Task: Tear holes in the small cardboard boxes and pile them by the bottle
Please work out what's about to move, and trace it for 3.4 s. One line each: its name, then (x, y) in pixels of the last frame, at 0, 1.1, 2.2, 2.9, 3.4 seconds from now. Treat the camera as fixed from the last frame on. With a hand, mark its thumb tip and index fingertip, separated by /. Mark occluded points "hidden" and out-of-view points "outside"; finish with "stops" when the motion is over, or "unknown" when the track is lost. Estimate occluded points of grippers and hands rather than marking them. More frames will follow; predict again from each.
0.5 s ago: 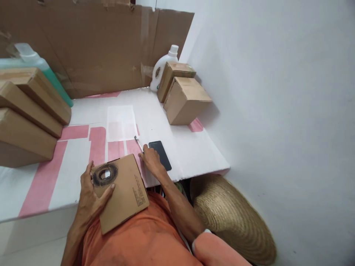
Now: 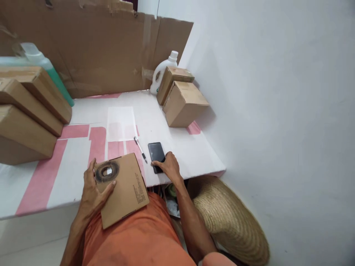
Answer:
flat cardboard box with round black print: (121, 189) (126, 167) (110, 204) (123, 186) (119, 185)
black smartphone: (157, 157) (117, 186) (125, 181) (156, 157) (156, 157)
left hand: (114, 180)/(93, 160) (112, 183)/(95, 161) (114, 179)/(93, 161) (113, 178)/(91, 160) (106, 180)/(82, 166)
right hand: (153, 163)/(162, 157) (123, 172)/(111, 185) (132, 168)/(122, 180) (159, 150)/(156, 160) (159, 155)/(159, 153)

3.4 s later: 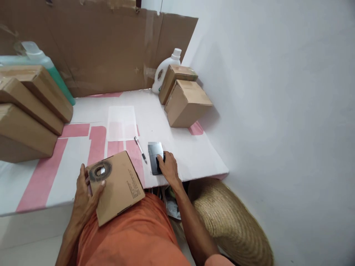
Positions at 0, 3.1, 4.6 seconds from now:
flat cardboard box with round black print: (117, 186) (192, 121) (192, 121)
taped brown cardboard box: (24, 134) (96, 158) (86, 154)
left hand: (105, 180)/(81, 165) (111, 192)/(99, 176) (67, 159)/(67, 163)
right hand: (159, 155)/(159, 154) (118, 149)/(115, 158) (112, 155)/(109, 135)

